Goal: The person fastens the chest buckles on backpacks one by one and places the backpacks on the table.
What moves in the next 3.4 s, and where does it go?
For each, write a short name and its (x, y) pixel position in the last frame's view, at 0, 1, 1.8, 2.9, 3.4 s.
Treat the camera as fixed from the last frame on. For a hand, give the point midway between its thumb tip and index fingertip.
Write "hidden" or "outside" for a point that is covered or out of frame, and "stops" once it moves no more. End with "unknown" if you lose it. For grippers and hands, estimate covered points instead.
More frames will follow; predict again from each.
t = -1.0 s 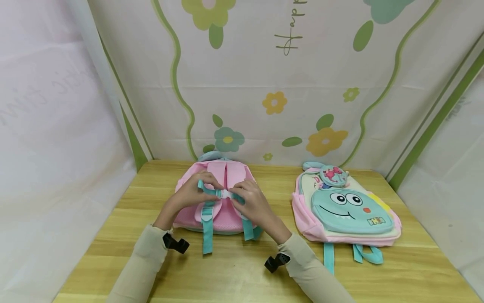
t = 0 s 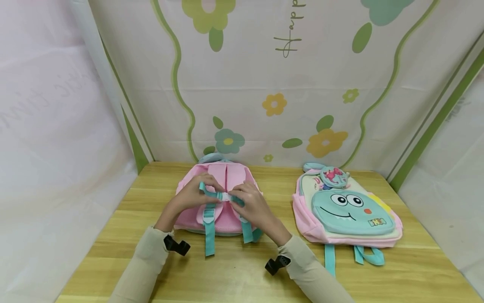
left hand: (222, 199) (216, 206) (216, 211) (212, 203) (224, 193)
right hand: (228, 199) (224, 207) (225, 212) (226, 209) (242, 194)

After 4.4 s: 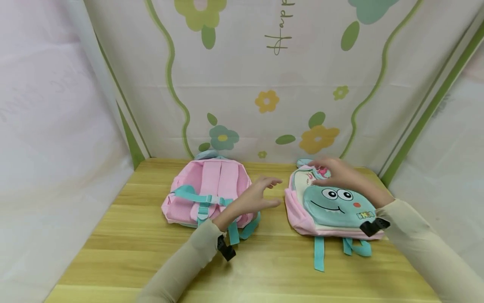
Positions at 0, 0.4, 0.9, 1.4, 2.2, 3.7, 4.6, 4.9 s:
pink backpack with teal cartoon face and round charm: (337, 203) (337, 203) (337, 203) (337, 202) (338, 202) (337, 195) (330, 184) (328, 182)
left hand: (283, 193) (300, 197) (308, 206) (309, 213) (307, 218) (299, 215) (300, 215) (303, 214)
right hand: (313, 175) (337, 184) (361, 200) (372, 211) (378, 216) (380, 188) (359, 161) (353, 156)

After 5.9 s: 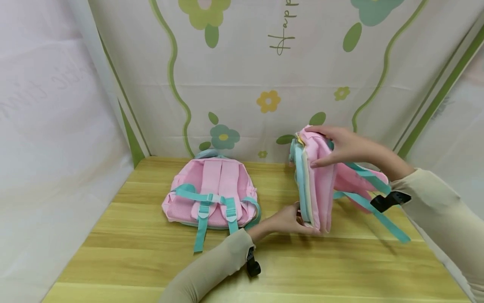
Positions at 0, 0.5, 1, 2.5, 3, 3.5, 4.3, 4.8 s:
pink backpack with teal cartoon face and round charm: (316, 178) (306, 179) (301, 182) (296, 193) (293, 194) (296, 194) (302, 196) (302, 196)
left hand: (316, 225) (297, 194) (282, 149) (267, 170) (263, 178) (267, 187) (270, 199) (270, 203)
right hand: (310, 147) (299, 148) (291, 150) (307, 203) (318, 212) (324, 213) (336, 216) (335, 216)

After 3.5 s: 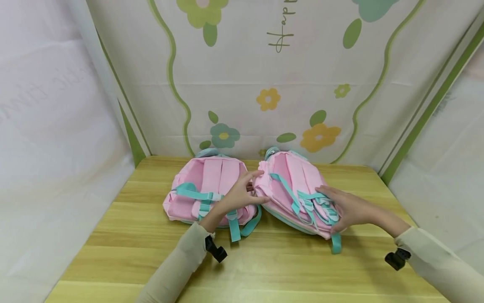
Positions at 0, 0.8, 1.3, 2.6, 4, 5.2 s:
left hand: (267, 186) (270, 197) (270, 201) (265, 202) (277, 193) (314, 207)
right hand: (325, 211) (336, 214) (336, 214) (326, 213) stops

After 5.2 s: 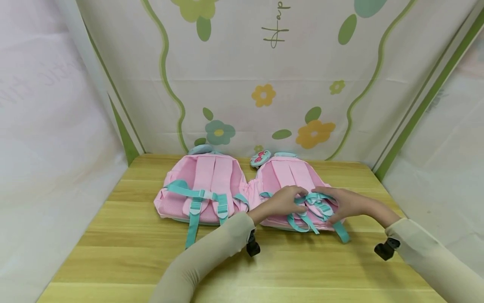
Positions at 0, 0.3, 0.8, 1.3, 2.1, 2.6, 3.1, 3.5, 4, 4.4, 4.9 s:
left hand: (309, 203) (311, 204) (311, 204) (310, 205) (308, 199) (299, 198) (292, 198) (289, 199) stops
right hand: (322, 208) (321, 208) (321, 208) (317, 206) (311, 202) (310, 203) (312, 205) (312, 205) (311, 203) (306, 199) (301, 203)

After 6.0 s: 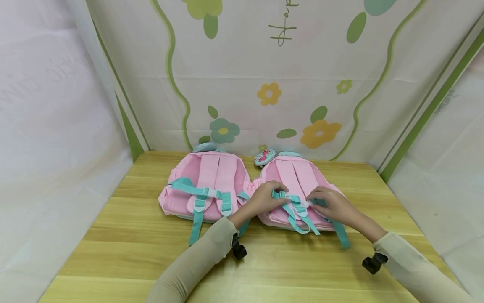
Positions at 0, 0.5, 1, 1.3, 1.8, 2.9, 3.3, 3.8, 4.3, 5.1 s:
left hand: (290, 198) (291, 194) (296, 191) (300, 190) (301, 190) (303, 191) stops
right hand: (310, 206) (312, 200) (312, 192) stops

